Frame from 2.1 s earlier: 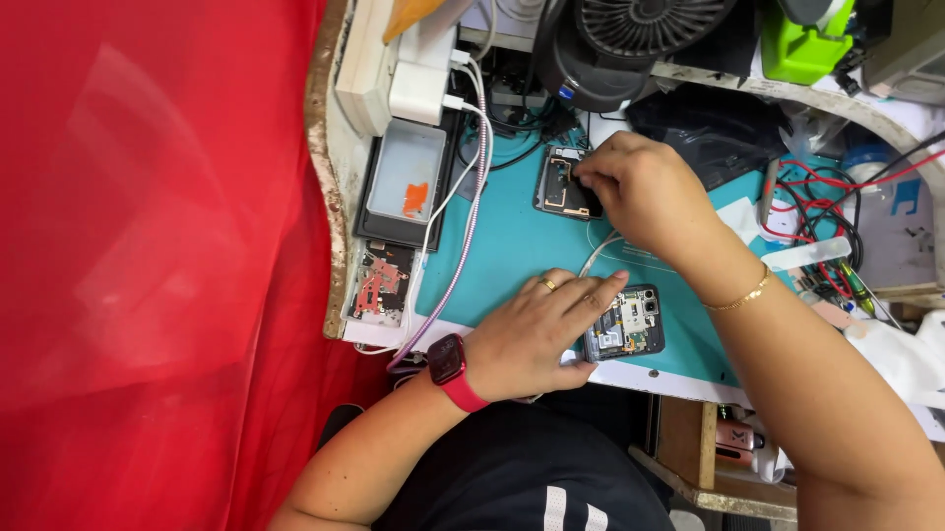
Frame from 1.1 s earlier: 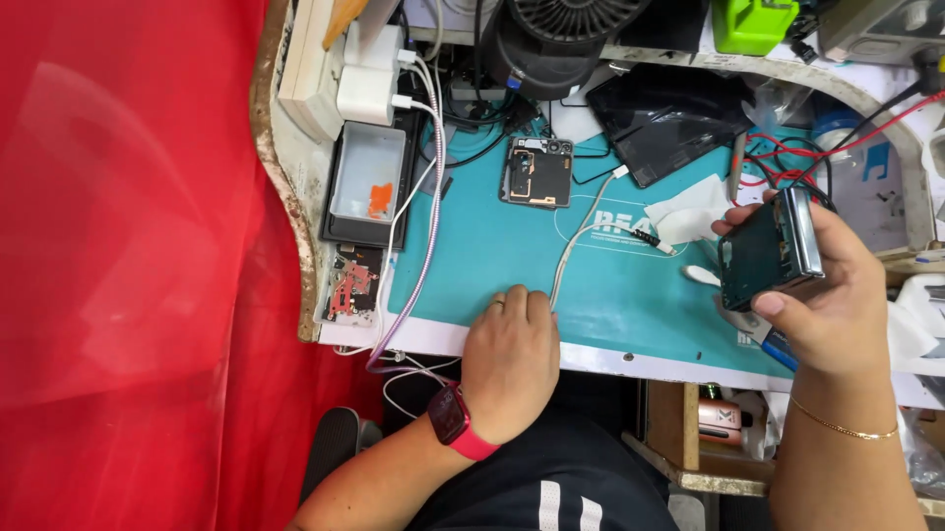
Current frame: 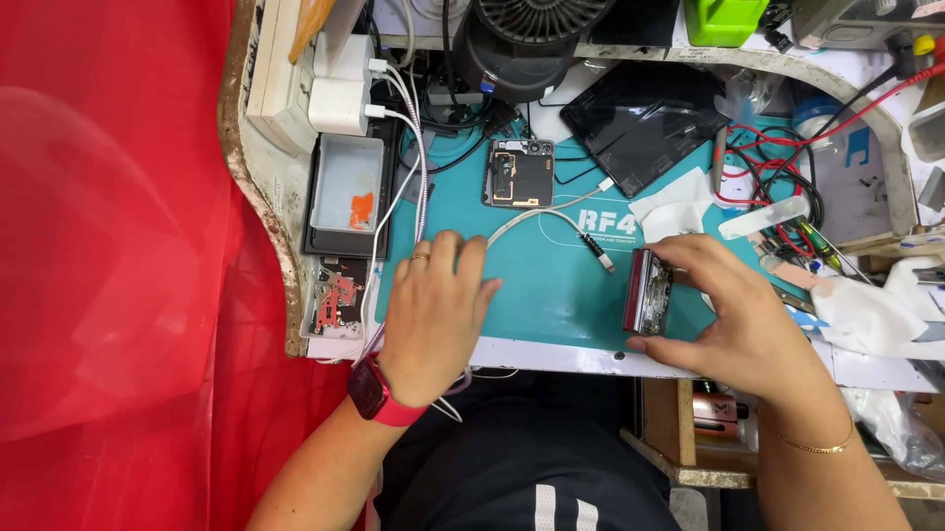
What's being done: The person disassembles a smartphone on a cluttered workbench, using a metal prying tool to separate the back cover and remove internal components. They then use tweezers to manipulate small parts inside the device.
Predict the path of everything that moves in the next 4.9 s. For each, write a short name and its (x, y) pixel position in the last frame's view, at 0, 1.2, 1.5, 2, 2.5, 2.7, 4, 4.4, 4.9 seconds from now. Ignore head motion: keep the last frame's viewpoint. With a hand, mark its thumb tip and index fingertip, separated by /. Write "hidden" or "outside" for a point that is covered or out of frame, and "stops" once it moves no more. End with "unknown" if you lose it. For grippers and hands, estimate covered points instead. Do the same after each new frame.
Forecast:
opened foldable smartphone: (647, 292) (709, 248) (690, 258) (680, 260) (693, 255) (693, 254) (633, 289) (610, 308) (572, 302)
white charging cable with black-taped end: (493, 239) (540, 284) (478, 234) (553, 222) (514, 298) (517, 291) (504, 238) stops
left hand: (495, 283)/(483, 252) (542, 317)/(531, 276) (442, 277)/(457, 265) (525, 257)/(547, 253) (517, 197)/(541, 178) (510, 194)/(530, 176) (641, 348)/(656, 243) (582, 359)/(622, 271) (531, 339)/(572, 290)
right hand: (634, 341)/(649, 255) (693, 299)/(725, 212) (674, 312)/(704, 231) (667, 315)/(694, 230) (683, 311)/(717, 225) (684, 309)/(720, 222) (644, 333)/(655, 228) (634, 355)/(629, 262) (629, 343)/(627, 275)

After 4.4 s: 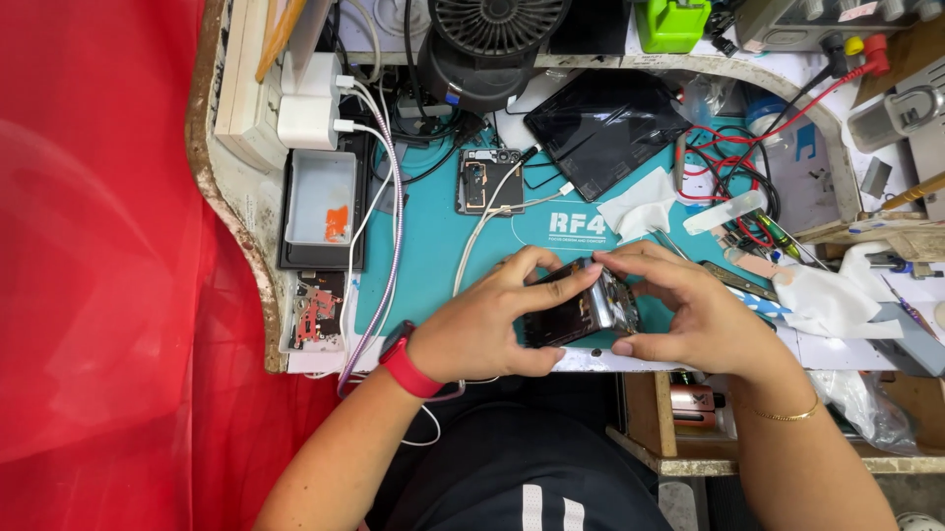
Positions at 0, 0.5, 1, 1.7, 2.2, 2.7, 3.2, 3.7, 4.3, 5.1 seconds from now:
opened foldable smartphone: (588, 305) (558, 301) (561, 300) (560, 302) (560, 299) (561, 298) (549, 291) stops
black precision screwdriver: hidden hidden hidden hidden (794, 258) outside (889, 258) outside outside (762, 299)
crumpled white wiping cloth: (830, 299) (830, 299) (830, 299) (830, 299) (847, 287) (866, 274) (826, 299) (874, 265) (855, 275) (805, 262)
left hand: (560, 355)/(592, 267) (511, 339)/(549, 289) (511, 302)/(519, 262) (508, 297)/(512, 263) (508, 298)/(511, 264) (509, 295)/(513, 265) (783, 310)/(770, 256) (755, 254)/(796, 258) (806, 294)/(825, 260) (664, 289)/(664, 316)
right hand: (610, 348)/(600, 258) (605, 337)/(599, 272) (858, 328)/(851, 317) (830, 274)/(817, 256) (794, 268)/(790, 244) outside (891, 250)/(856, 253) outside outside (764, 284)/(803, 292)

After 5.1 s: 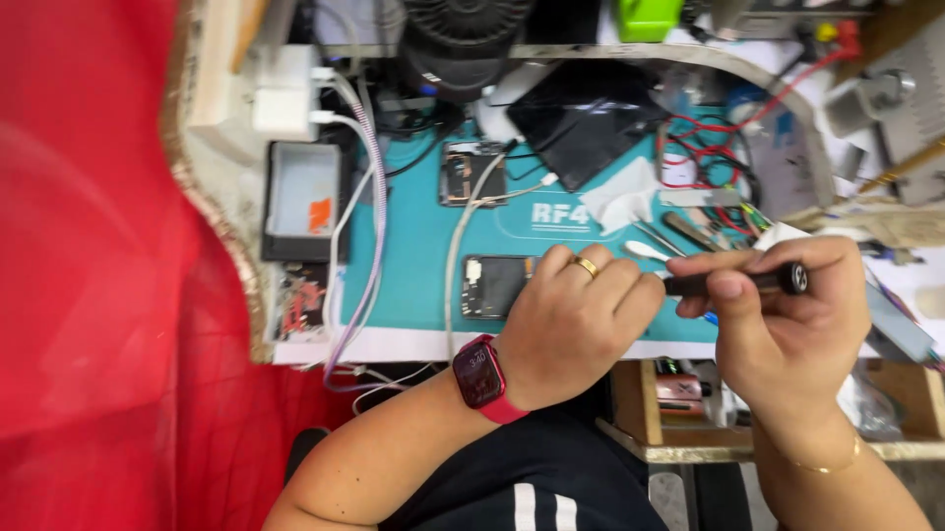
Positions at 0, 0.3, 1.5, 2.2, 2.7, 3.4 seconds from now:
opened foldable smartphone: (509, 286) (509, 286) (509, 286) (538, 284) stops
black precision screwdriver: (727, 282) (637, 303) (679, 265) (629, 257) (608, 252) (599, 244)
left hand: (632, 274)/(633, 301) (577, 310)/(565, 323) (316, 469)/(306, 434) (538, 331)/(530, 258) (532, 317)/(527, 255) (533, 320)/(524, 256)
right hand: (729, 266)/(767, 274) (651, 290)/(676, 288) (689, 245)/(676, 260) (623, 257)/(642, 253) (592, 263)/(612, 248) (595, 262)/(610, 242)

